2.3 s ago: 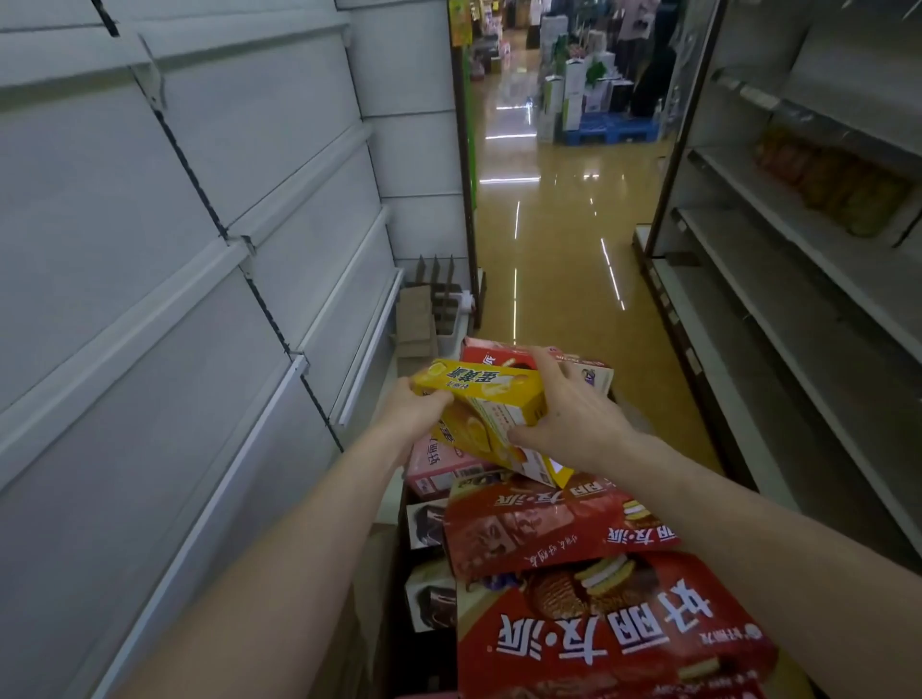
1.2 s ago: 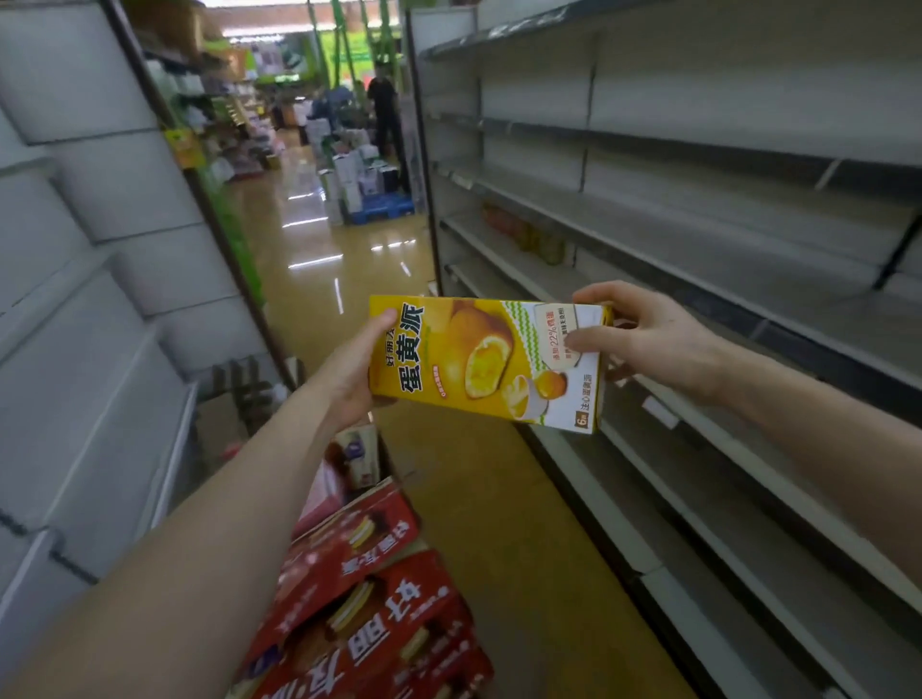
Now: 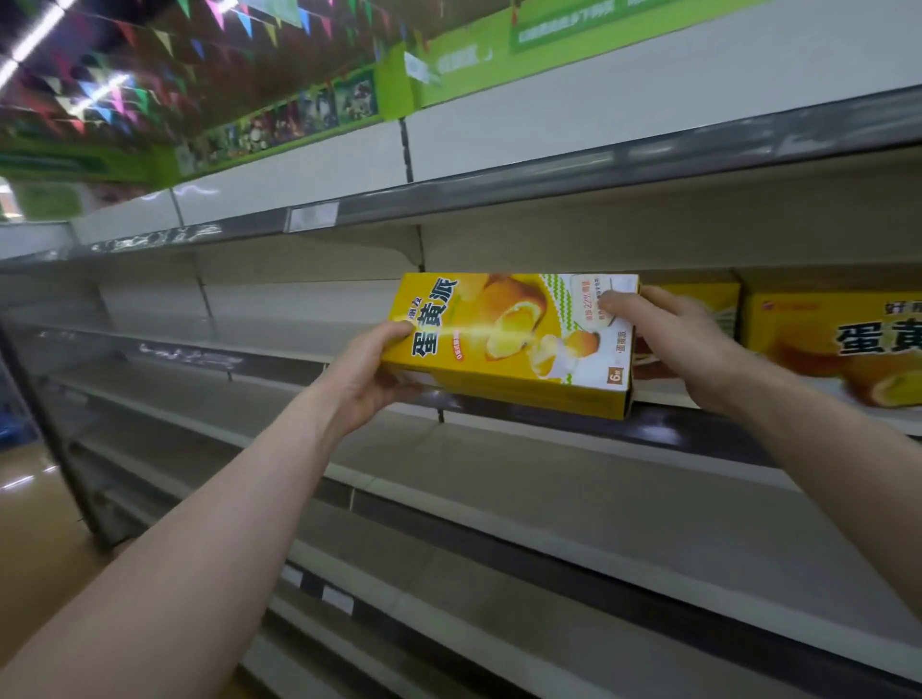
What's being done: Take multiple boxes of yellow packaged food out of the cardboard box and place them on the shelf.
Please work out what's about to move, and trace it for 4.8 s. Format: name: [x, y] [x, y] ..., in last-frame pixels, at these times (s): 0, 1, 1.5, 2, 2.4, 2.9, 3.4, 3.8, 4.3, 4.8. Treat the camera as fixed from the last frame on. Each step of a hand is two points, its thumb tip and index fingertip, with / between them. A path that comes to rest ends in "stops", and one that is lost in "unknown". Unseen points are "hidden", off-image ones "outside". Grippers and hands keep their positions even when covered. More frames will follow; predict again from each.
yellow egg-yolk pie box: [511, 340] [530, 307] [523, 307] [564, 313] [527, 363] [535, 301] [602, 336] [618, 335] [622, 331] [611, 330]
red choco pie box: hidden hidden hidden hidden hidden hidden hidden [588, 368] [316, 62] [316, 62]
left hand: [415, 327]/[427, 330] [445, 286]/[465, 317] [464, 301]/[465, 298] [479, 286]/[515, 313] [533, 307]/[547, 340] [496, 289]/[505, 294] [558, 364]/[544, 333] [575, 350]/[517, 280] [599, 352]/[567, 280] [598, 348]/[580, 281]
right hand: [603, 293]/[593, 296] [573, 345]/[626, 285] [595, 313]/[606, 354] [671, 283]/[658, 313] [632, 286]/[626, 321] [606, 300]/[613, 304] [649, 348]/[645, 281] [676, 344]/[656, 278] [648, 363]/[634, 285] [617, 358]/[624, 290]

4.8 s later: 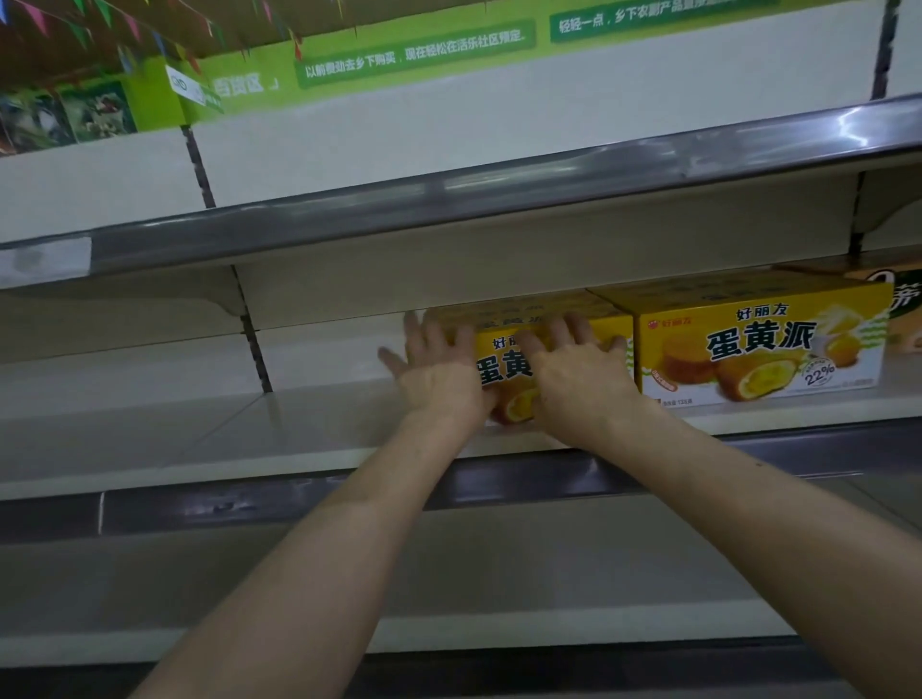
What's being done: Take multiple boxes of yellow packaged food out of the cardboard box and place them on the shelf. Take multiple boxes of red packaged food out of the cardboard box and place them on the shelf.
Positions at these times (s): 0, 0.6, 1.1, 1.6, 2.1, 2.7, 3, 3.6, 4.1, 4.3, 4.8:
yellow egg-yolk pie box: [521, 369] [523, 369] [502, 368] stops
left hand: [500, 388]/[464, 316] [451, 383]/[433, 334] outside unknown
right hand: [529, 398]/[519, 322] [514, 404]/[508, 340] outside unknown

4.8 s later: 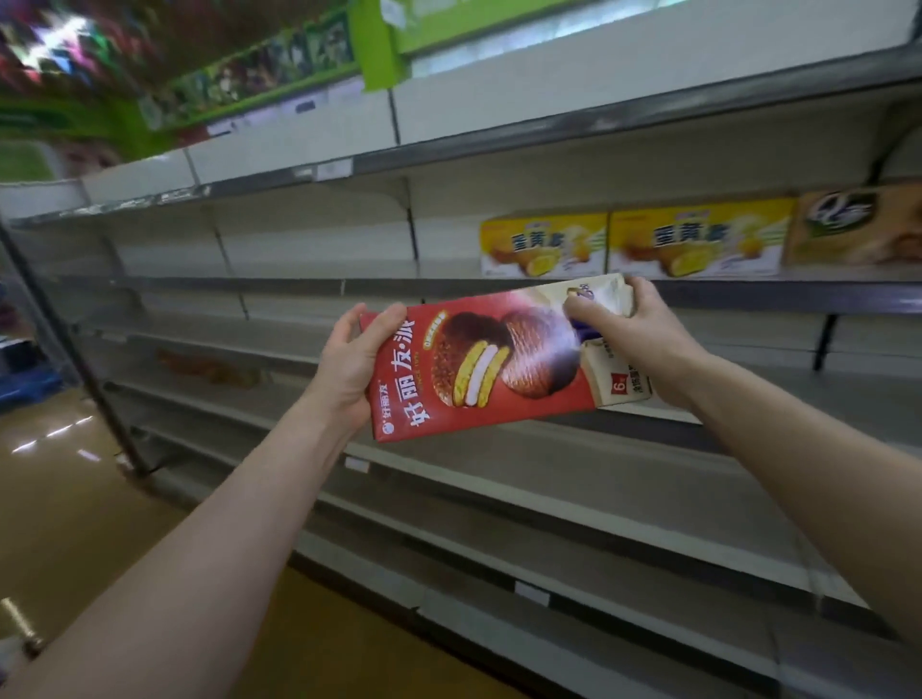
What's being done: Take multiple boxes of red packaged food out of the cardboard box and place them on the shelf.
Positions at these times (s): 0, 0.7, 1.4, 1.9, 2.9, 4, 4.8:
left hand: [408, 313]/[376, 315] [858, 248]/[818, 280] [908, 194]/[889, 228] outside outside outside outside
right hand: [569, 296]/[604, 278] outside outside outside outside outside outside

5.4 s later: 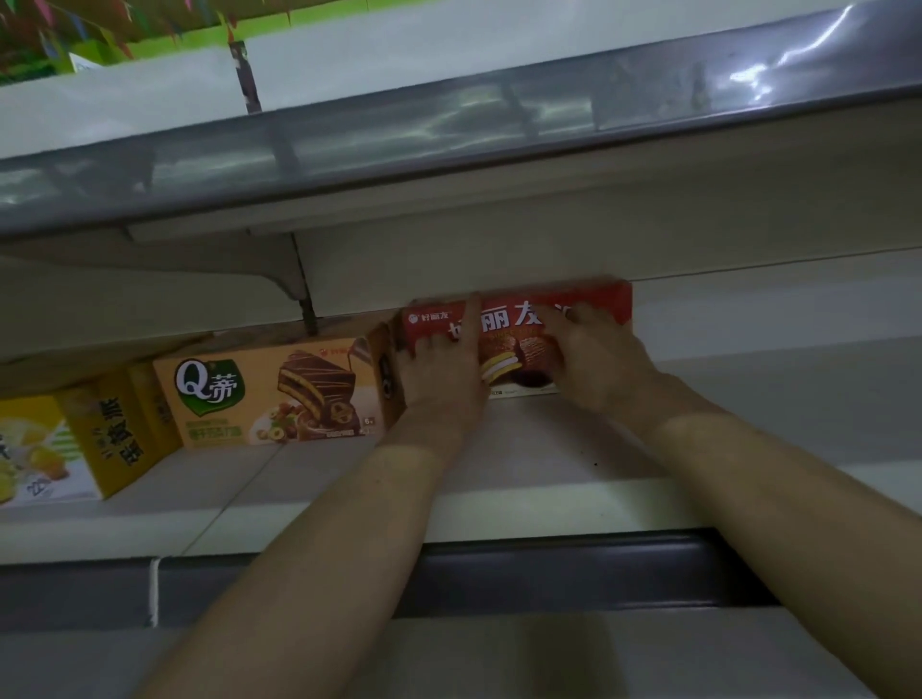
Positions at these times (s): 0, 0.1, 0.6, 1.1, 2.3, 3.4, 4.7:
left hand: [488, 371]/[468, 286] [475, 379]/[460, 291] [469, 372]/[448, 288] [467, 372]/[435, 292] outside unknown
right hand: [543, 356]/[535, 299] [541, 372]/[537, 310] [554, 377]/[561, 366] [542, 376]/[544, 364] outside unknown

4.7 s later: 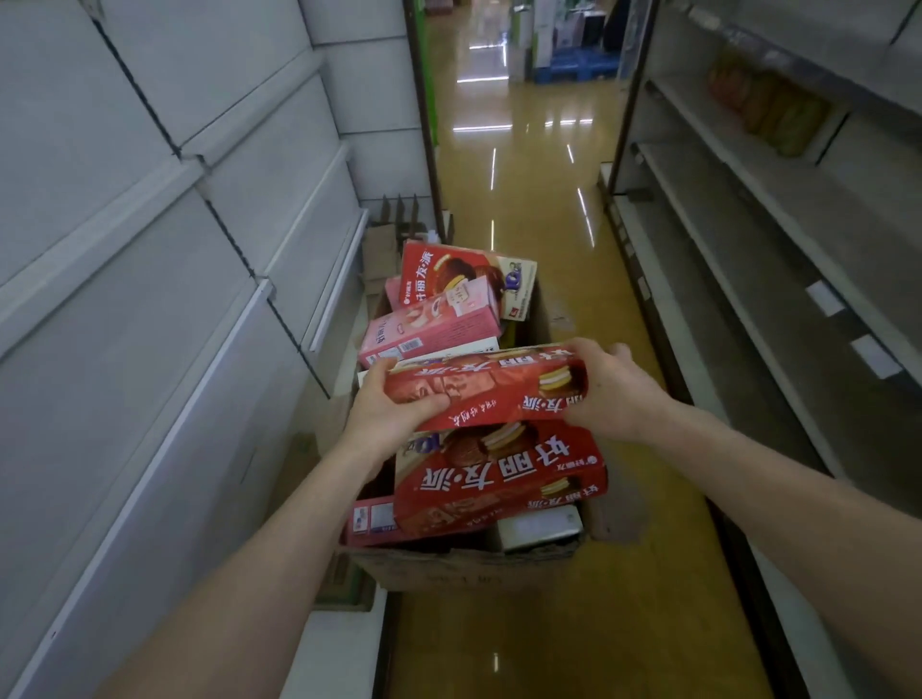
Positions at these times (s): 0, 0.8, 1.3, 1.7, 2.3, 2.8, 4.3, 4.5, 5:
red choco pie box: [487, 389] [876, 368] hidden hidden hidden hidden hidden hidden hidden
left hand: [450, 396]/[400, 355] [756, 212]/[694, 222] unknown
right hand: [553, 414]/[565, 341] outside unknown

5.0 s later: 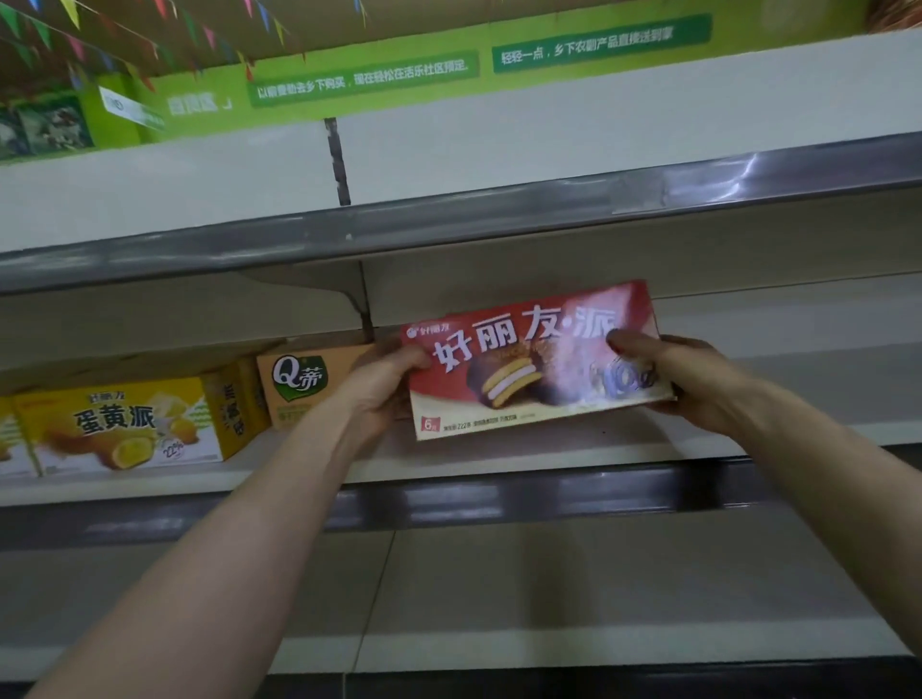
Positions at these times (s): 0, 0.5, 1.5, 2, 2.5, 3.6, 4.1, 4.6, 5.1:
left hand: [432, 369]/[435, 356] [493, 365]/[437, 318] [513, 370]/[500, 297] [505, 367]/[504, 306] [442, 407]/[430, 374] unknown
right hand: [605, 339]/[610, 348] [603, 369]/[614, 344] [591, 362]/[627, 287] [584, 373]/[580, 319] [486, 417]/[476, 390] unknown

